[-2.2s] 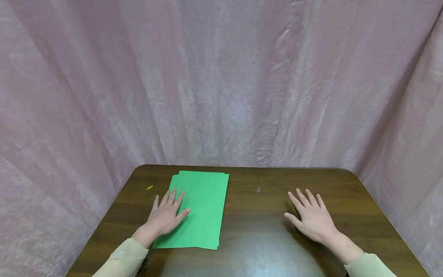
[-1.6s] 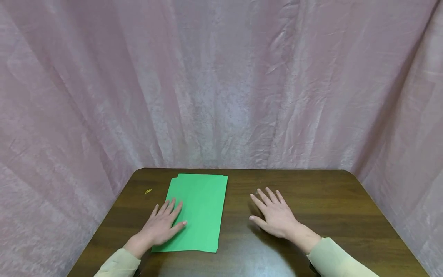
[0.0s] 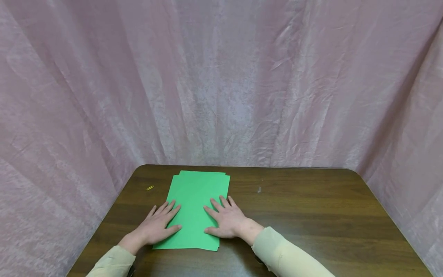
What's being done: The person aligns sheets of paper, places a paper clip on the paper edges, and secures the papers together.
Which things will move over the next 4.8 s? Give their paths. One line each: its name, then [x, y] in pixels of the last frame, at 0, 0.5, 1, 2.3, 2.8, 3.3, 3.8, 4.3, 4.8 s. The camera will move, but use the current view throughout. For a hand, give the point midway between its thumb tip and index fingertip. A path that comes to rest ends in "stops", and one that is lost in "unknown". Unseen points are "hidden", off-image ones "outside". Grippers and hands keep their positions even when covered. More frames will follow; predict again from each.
stack of green paper sheets: [197, 209] [196, 209] [197, 209] [214, 213] [225, 214] [236, 215] [249, 216] [258, 217] [258, 218]
right hand: [203, 217] [203, 218] [203, 218] [223, 222] unknown

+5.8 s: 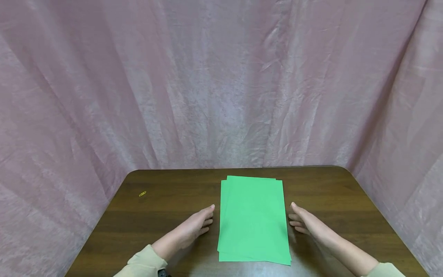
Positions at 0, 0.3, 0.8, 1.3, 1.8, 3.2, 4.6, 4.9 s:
stack of green paper sheets: [253, 219] [253, 219] [253, 219] [253, 219] [253, 219] [251, 217] [246, 211] [246, 210]
left hand: [212, 206] [209, 210] [207, 214] [209, 217] [210, 217] [211, 218] [215, 218] [218, 220]
right hand: [288, 205] [291, 208] [296, 216] [295, 218] [293, 219] [290, 220] unknown

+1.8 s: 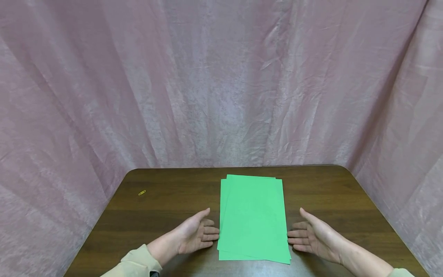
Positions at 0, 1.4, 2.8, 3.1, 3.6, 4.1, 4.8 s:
stack of green paper sheets: [253, 217] [251, 216] [246, 210] stops
left hand: [210, 216] [211, 217] [215, 218] [217, 219] [221, 222] [224, 223] [226, 223]

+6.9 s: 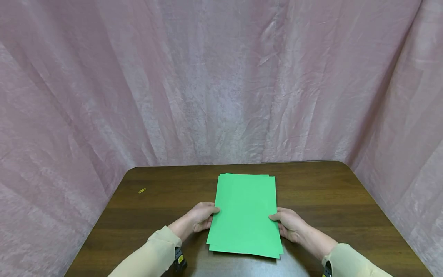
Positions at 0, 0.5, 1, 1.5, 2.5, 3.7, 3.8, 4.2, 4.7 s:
stack of green paper sheets: [246, 213] [246, 213] [246, 210] [246, 203] [245, 186] [243, 172] [243, 171] [243, 166] [242, 162]
left hand: [219, 208] [220, 209] [219, 208] [218, 198] [217, 186] [215, 176] [215, 176] [215, 172] [214, 169]
right hand: [266, 214] [267, 203] [266, 202] [268, 195] [268, 181] [267, 172] [267, 171] [267, 168] [265, 165]

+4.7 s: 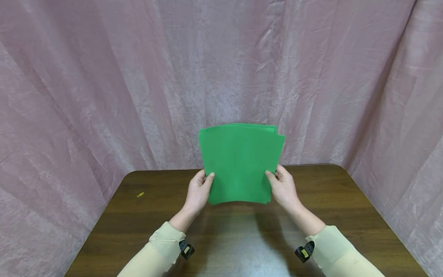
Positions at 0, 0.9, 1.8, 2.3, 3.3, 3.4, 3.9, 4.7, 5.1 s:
left hand: [212, 172] [213, 177] [213, 178] [213, 178] [214, 179] stops
right hand: [263, 168] [262, 173] [261, 175] [262, 176] [262, 177] [262, 177] [262, 177] [260, 177] [259, 180]

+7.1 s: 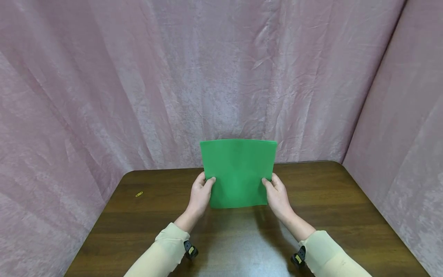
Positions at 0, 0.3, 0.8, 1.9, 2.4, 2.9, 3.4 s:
right hand: [260, 177] [260, 182] [259, 186] [264, 139] [236, 143] [210, 151] [229, 146]

